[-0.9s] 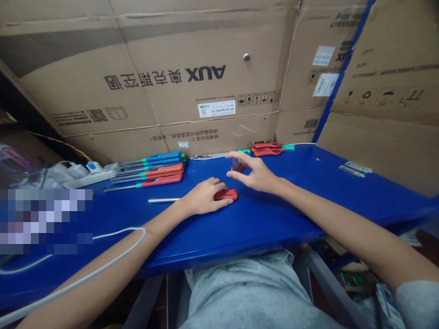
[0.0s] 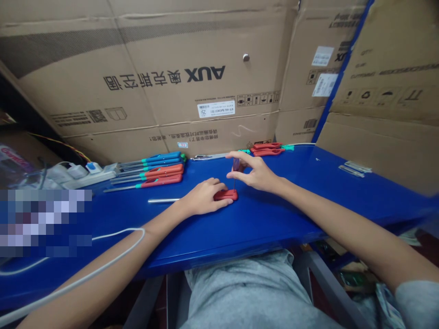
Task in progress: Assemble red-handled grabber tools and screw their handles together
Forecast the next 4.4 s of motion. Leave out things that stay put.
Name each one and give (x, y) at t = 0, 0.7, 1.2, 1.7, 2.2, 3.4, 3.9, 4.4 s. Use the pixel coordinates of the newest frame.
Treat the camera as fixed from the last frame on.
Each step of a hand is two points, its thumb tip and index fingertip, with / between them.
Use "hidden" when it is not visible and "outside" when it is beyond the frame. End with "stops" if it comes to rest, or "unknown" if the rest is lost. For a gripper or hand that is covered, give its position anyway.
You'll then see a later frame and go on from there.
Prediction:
red-handled tool with metal shaft: (204, 196) (204, 197) (204, 197) (204, 197) (195, 192) (151, 181) stops
small screwdriver: (235, 171) (236, 171) (236, 171) (237, 171) (249, 159) stops
left hand: (232, 201)/(226, 193) (232, 201)/(227, 193) (232, 201)/(227, 194) (232, 202)/(227, 193) (222, 193)/(219, 189) (172, 181)/(175, 177) stops
right hand: (228, 177)/(224, 160) (230, 174)/(224, 162) (231, 173)/(223, 159) (233, 171)/(226, 158) (244, 159)/(242, 149) stops

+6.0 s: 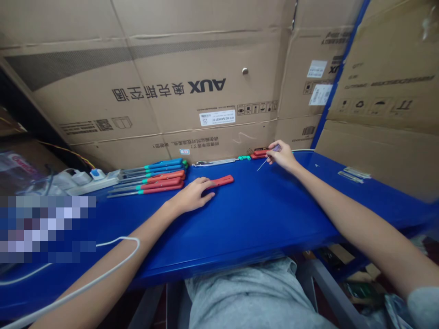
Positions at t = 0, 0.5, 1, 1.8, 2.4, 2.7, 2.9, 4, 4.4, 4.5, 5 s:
small screwdriver: (270, 156) (268, 157) (268, 156) (267, 157) (265, 155) (265, 155) (265, 155) (264, 156) (300, 144) (304, 146) (306, 145)
red handle half shell: (217, 182) (226, 189) (219, 186) (218, 190) (215, 189) (216, 190) (218, 182) (225, 183) stops
red handle half shell: hidden hidden hidden hidden (222, 197) (222, 197) (222, 197) (236, 209) (230, 205) stops
left hand: (214, 194)/(217, 187) (219, 198)/(223, 193) (212, 194)/(215, 189) (211, 198)/(215, 186) (211, 193)/(212, 194) (214, 192)/(215, 186) (218, 192)/(218, 186) (232, 207)/(228, 210) (225, 199)/(222, 202) (225, 198)/(222, 201) (228, 210)/(224, 203)
right hand: (265, 153)/(270, 148) (263, 156)/(266, 151) (263, 156)/(265, 151) (262, 156)/(265, 152) (258, 157)/(261, 154) (257, 158)/(260, 155) (257, 158)/(260, 155) (256, 158)/(259, 155) (296, 142)/(298, 140) (299, 143)/(301, 142) (302, 145)/(302, 142)

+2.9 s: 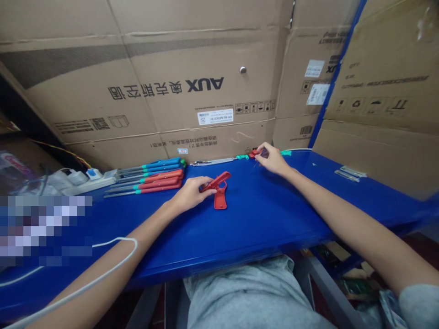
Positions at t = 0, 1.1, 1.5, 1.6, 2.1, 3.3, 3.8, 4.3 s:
small screwdriver: (263, 154) (262, 155) (298, 144) (302, 145) (304, 144) (293, 147) (315, 170) (294, 186)
red handle half shell: (220, 196) (234, 208) (228, 204) (228, 204) (227, 203) (227, 201) stops
green plastic trigger: hidden hidden (285, 153) (285, 153) (285, 153) (285, 153) (285, 153) (267, 181)
left hand: (216, 191)/(216, 185) (230, 206)/(226, 209) (223, 198)/(220, 201) (224, 197)/(220, 201) (227, 209)/(222, 202) (226, 208)/(223, 201) (228, 206)/(225, 200) (229, 205)/(224, 199)
right hand: (255, 157)/(258, 154) (254, 157)/(257, 155) (294, 141)/(296, 140) (297, 142)/(299, 141) (300, 144)/(300, 141) (289, 146)/(292, 143) (304, 156)/(301, 153) (265, 182)/(267, 180)

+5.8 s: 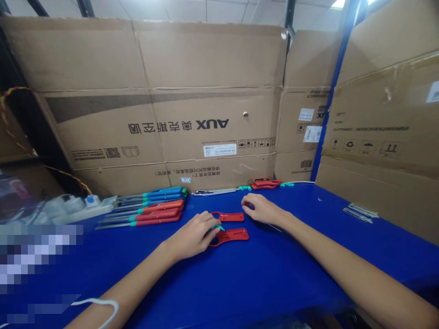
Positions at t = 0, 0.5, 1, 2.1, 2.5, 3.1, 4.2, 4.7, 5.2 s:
green plastic trigger: (220, 228) (220, 228) (221, 231) (223, 227) (224, 218) stops
left hand: (219, 229)/(222, 230) (217, 229)/(225, 227) (222, 234)/(225, 233) (225, 232)/(222, 229) (223, 226)/(226, 225) (221, 224)/(221, 229) (222, 228)/(222, 232) (222, 222)/(225, 221) (223, 223)/(226, 222)
right hand: (245, 208)/(242, 209) (234, 241)/(235, 233) (231, 238)/(231, 232) (227, 221)/(221, 223) (226, 228)/(223, 222) (228, 224)/(223, 218) (225, 228)/(227, 229) stops

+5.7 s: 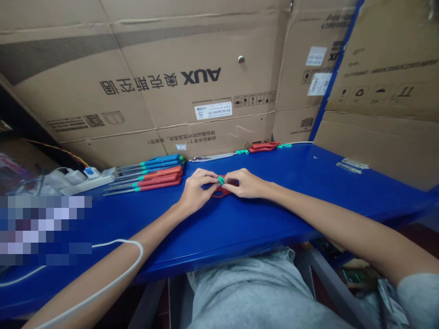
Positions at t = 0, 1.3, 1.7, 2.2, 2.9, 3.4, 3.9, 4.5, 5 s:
green plastic trigger: (221, 180) (219, 182) (218, 186) (218, 188) stops
left hand: (221, 182)/(222, 183) (205, 187)/(212, 184) (209, 189)/(212, 191) stops

